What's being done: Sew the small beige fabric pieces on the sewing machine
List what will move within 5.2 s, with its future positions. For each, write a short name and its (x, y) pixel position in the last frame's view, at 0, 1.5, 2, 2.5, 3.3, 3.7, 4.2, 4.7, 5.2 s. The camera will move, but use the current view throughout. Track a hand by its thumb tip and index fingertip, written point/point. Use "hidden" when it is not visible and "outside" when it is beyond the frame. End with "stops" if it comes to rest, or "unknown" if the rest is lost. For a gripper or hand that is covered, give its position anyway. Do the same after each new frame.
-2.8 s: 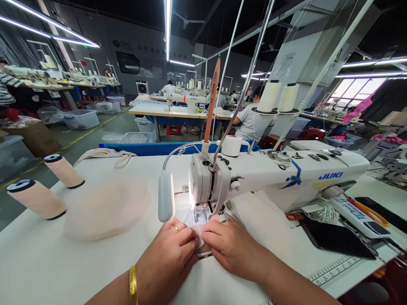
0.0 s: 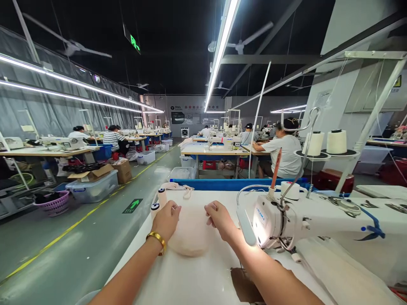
sheer beige fabric piece: (190, 227) (213, 222) stops
sheer beige fabric piece: hidden (340, 274) (301, 280) outside (260, 281) (271, 294) (272, 297) (279, 302) (280, 304)
right hand: (203, 204)/(207, 211) outside/(337, 302) (326, 300)/(316, 290) (319, 286)/(305, 275) (257, 283)/(256, 265) (271, 275)/(263, 260) (278, 280)/(268, 269) (271, 274)/(270, 267) (272, 271)/(275, 275)

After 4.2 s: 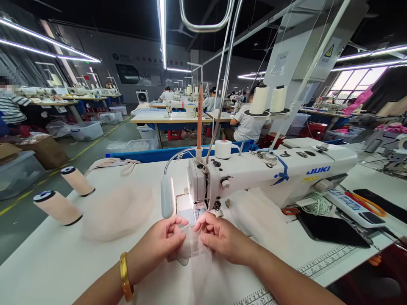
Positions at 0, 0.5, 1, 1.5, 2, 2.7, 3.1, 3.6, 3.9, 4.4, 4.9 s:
sheer beige fabric piece: (194, 258) (197, 262) (198, 264) (198, 265) (199, 265) (204, 261) (205, 257) (206, 252) (207, 252) (201, 241) (200, 225)
left hand: (191, 236)/(188, 229) (200, 234)/(190, 247) (201, 234)/(190, 242) (201, 238)/(190, 243) (202, 237)/(193, 244) (199, 232)/(199, 245) (196, 232)/(199, 243) (195, 235)/(201, 232) (195, 236)/(200, 235) (188, 249)/(190, 261) (195, 232)/(197, 241)
right hand: (203, 241)/(195, 234) (196, 239)/(198, 232) (198, 234)/(200, 238) (200, 238)/(203, 242) (200, 238)/(203, 240) (205, 226)/(204, 230) (209, 226)/(206, 237) (211, 222)/(205, 227) (210, 222)/(203, 226) (214, 243)/(212, 251) (209, 221)/(205, 224)

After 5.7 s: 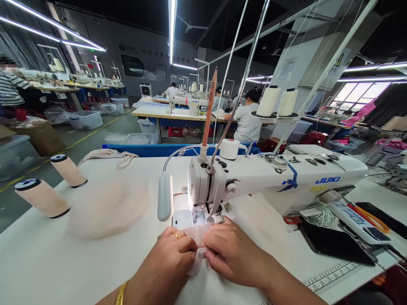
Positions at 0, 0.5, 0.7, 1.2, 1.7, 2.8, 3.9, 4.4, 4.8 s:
sheer beige fabric piece: (198, 243) (199, 236) (196, 228) (193, 237) (194, 232) (198, 238) (196, 227) (190, 236) (201, 248)
left hand: (191, 252)/(188, 273) (191, 232)/(190, 249) (198, 226)/(198, 238) (188, 235)/(195, 239) (193, 232)/(192, 244) (185, 234)/(191, 250) (183, 224)/(186, 239) (194, 243)/(178, 251) (188, 239)/(197, 250)
right hand: (209, 249)/(220, 256) (208, 236)/(203, 237) (205, 227)/(197, 227) (208, 234)/(201, 240) (208, 228)/(204, 233) (214, 239)/(206, 244) (215, 233)/(205, 236) (201, 244)/(192, 236) (216, 237)/(210, 242)

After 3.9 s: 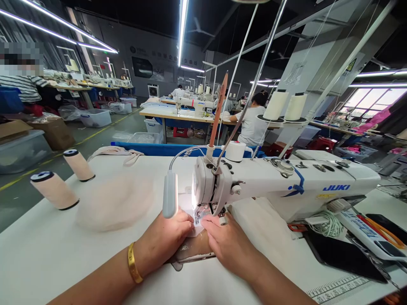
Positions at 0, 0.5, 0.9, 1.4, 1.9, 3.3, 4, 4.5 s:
sheer beige fabric piece: (198, 227) (192, 235) (203, 248) (202, 246) (202, 240) (198, 238) (197, 233) (197, 221)
left hand: (186, 223)/(187, 238) (196, 242)/(180, 249) (190, 238)/(198, 250) (193, 238)/(195, 250) (188, 238)/(195, 251) (192, 245)/(194, 264) (187, 236)/(189, 253) (188, 223)/(194, 233)
right hand: (217, 234)/(207, 237) (202, 244)/(194, 235) (218, 238)/(211, 243) (215, 243)/(203, 246) unknown

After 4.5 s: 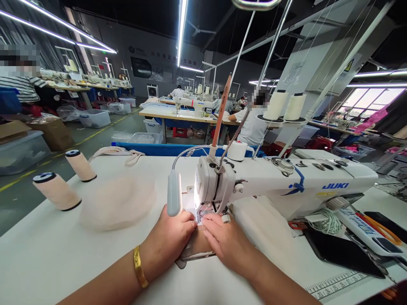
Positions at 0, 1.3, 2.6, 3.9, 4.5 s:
sheer beige fabric piece: (200, 220) (179, 262) (198, 259) (198, 268) (203, 258)
left hand: (191, 221)/(196, 232) (174, 233)/(172, 241) (201, 235)/(195, 248) (198, 238)/(191, 245) (194, 236)/(198, 249)
right hand: (208, 230)/(202, 231) (192, 263)/(192, 270) (202, 235)/(204, 239) (207, 240)/(208, 242) (208, 232)/(205, 241)

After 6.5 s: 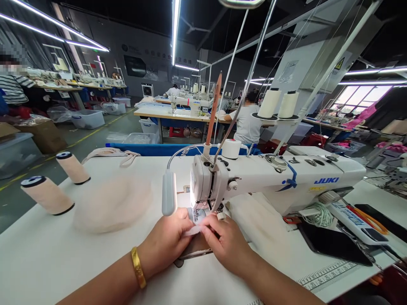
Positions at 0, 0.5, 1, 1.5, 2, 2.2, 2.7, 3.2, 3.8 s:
sheer beige fabric piece: (194, 230) (199, 235) (197, 233) (197, 228) (196, 224) (196, 227) (204, 232) (200, 227) (200, 232)
left hand: (192, 228)/(192, 242) (187, 237)/(193, 253) (187, 234)/(194, 247) (188, 227)/(192, 240) (188, 221)/(194, 232) (191, 234)/(189, 240) (186, 228)/(179, 241) (197, 239)/(202, 248) (189, 231)/(199, 238)
right hand: (206, 228)/(202, 235) (211, 242)/(208, 249) (212, 238)/(203, 244) (212, 233)/(201, 236) (212, 229)/(199, 227) (214, 225)/(203, 224) (222, 219)/(214, 223) (215, 235)/(208, 240) (215, 238)/(207, 244)

